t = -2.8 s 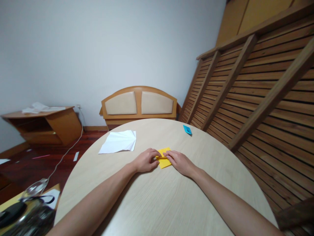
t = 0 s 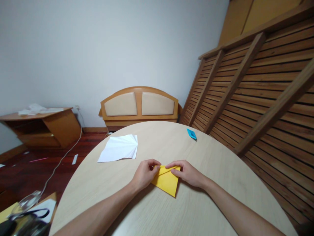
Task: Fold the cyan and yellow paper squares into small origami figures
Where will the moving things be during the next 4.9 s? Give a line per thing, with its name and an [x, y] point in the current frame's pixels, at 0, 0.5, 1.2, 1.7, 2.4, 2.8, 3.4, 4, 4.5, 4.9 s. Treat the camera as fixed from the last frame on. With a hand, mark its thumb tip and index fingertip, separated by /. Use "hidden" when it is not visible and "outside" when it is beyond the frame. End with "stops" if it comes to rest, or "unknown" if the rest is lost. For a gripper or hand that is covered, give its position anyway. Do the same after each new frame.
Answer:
yellow origami paper: [167, 180] [167, 178] [163, 176] [164, 171] [163, 167] [165, 169] [165, 173] [166, 173] [166, 175] [167, 176]
left hand: [159, 166]/[161, 167] [162, 171]/[165, 170] [165, 193]/[166, 176] [160, 173]/[163, 170] [161, 179]/[163, 178] [163, 176]/[164, 176] [167, 187]/[167, 166] [165, 176]/[165, 162] [156, 175]/[162, 173] [157, 168]/[158, 167]
right hand: [169, 171]/[164, 169] [168, 168]/[164, 168] [168, 181]/[163, 177] [170, 173]/[169, 174] [167, 181]/[168, 180] [170, 188]/[165, 192] [167, 171]/[164, 159] [172, 172]/[165, 165] [177, 172]/[172, 172] [174, 168]/[173, 167]

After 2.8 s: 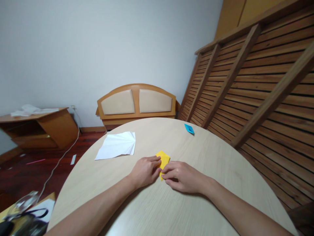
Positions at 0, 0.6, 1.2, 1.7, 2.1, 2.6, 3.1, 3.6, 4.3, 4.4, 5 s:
yellow origami paper: [163, 163] [163, 166] [164, 167] [164, 169] [165, 170] [164, 170] [166, 172] [165, 175] [162, 174] [161, 169] [164, 161]
left hand: [161, 169]/[162, 170] [165, 180]/[165, 159] [163, 169]/[162, 156] [154, 169]/[160, 167] [155, 162]/[155, 161] [155, 162]/[155, 161] [157, 160]/[158, 161] [159, 160]/[159, 160] [155, 162]/[155, 160] [156, 161]/[156, 158] [162, 174]/[164, 166]
right hand: [167, 180]/[163, 185] [165, 165]/[162, 153] [170, 166]/[163, 159] [175, 165]/[170, 166] [172, 162]/[170, 160] [168, 160]/[168, 159] [171, 162]/[169, 158] [167, 159]/[164, 160] [163, 187]/[158, 167] [166, 180]/[159, 167] [172, 170]/[163, 168]

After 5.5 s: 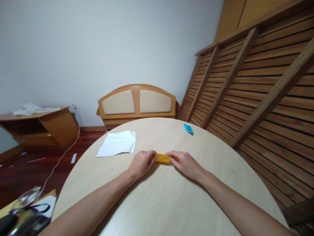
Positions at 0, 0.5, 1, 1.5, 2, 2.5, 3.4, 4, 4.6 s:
yellow origami paper: [162, 158] [165, 158] [166, 165] [164, 166] [165, 167] [165, 167] [165, 170] [166, 171] [164, 173]
left hand: [156, 156]/[156, 156] [163, 167]/[164, 160] [162, 167]/[162, 168] [165, 171]/[163, 159] [159, 166]/[160, 162] [156, 166]/[159, 164] [156, 161]/[155, 161] [157, 160]/[160, 158] [158, 163]/[163, 158]
right hand: [170, 159]/[163, 157] [169, 160]/[168, 154] [169, 168]/[165, 155] [167, 166]/[165, 162] [173, 167]/[170, 168] [173, 162]/[173, 161] [169, 158]/[171, 159] [167, 156]/[167, 161] [164, 170]/[161, 167]

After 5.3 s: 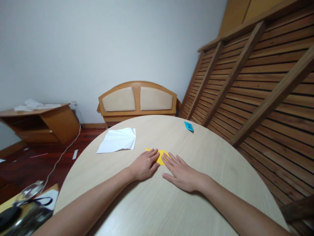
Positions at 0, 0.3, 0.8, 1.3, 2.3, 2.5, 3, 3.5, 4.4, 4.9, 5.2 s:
yellow origami paper: [161, 157] [162, 156] [163, 158] [163, 158] [164, 159] [163, 163] [166, 166] stops
left hand: [159, 165]/[162, 155] [160, 165]/[162, 158] [160, 166]/[165, 157] [158, 161]/[161, 159] [162, 165]/[163, 161] [161, 163]/[162, 162] [163, 171]/[164, 159] [163, 175]/[170, 160] [163, 175]/[169, 159] [163, 175]/[169, 158] [164, 175]/[170, 164]
right hand: [162, 176]/[161, 158] [164, 170]/[164, 154] [162, 168]/[160, 154] [166, 160]/[166, 163] [167, 169]/[167, 173] [167, 177]/[164, 179] [176, 161]/[167, 159] [175, 165]/[166, 164] [170, 163]/[166, 163] [168, 169]/[167, 162] [168, 172]/[164, 155]

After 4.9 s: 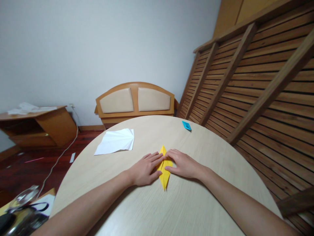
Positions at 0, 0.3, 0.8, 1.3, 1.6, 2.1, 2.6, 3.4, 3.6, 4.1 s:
yellow origami paper: [164, 167] [165, 167] [163, 164] [162, 162] [162, 162] [162, 160] [163, 161] [163, 167] [166, 165] [163, 163]
left hand: [162, 174]/[167, 157] [162, 174]/[168, 163] [161, 166]/[161, 162] [160, 170]/[162, 161] [161, 168]/[161, 161] [161, 163]/[161, 162] [158, 158]/[159, 160] [157, 159]/[155, 161] [161, 166]/[163, 166] [161, 169]/[163, 167]
right hand: [166, 168]/[165, 161] [166, 171]/[162, 155] [163, 176]/[160, 165] [167, 166]/[164, 167] [165, 168]/[163, 165] [165, 163]/[163, 164] [165, 163]/[162, 158] [166, 158]/[166, 163] [168, 157]/[168, 159] [167, 168]/[163, 165]

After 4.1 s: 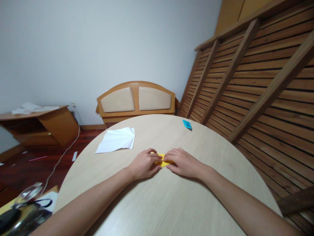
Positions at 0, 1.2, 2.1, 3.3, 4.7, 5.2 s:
left hand: [161, 167]/[163, 165] [158, 163]/[163, 163] [160, 161]/[161, 161] [158, 158]/[160, 157] [161, 161]/[163, 160] [159, 161]/[160, 162]
right hand: [167, 166]/[164, 164] [167, 162]/[161, 162] [169, 161]/[163, 162] [167, 158]/[165, 160] [164, 159]/[163, 160] [161, 164]/[163, 162]

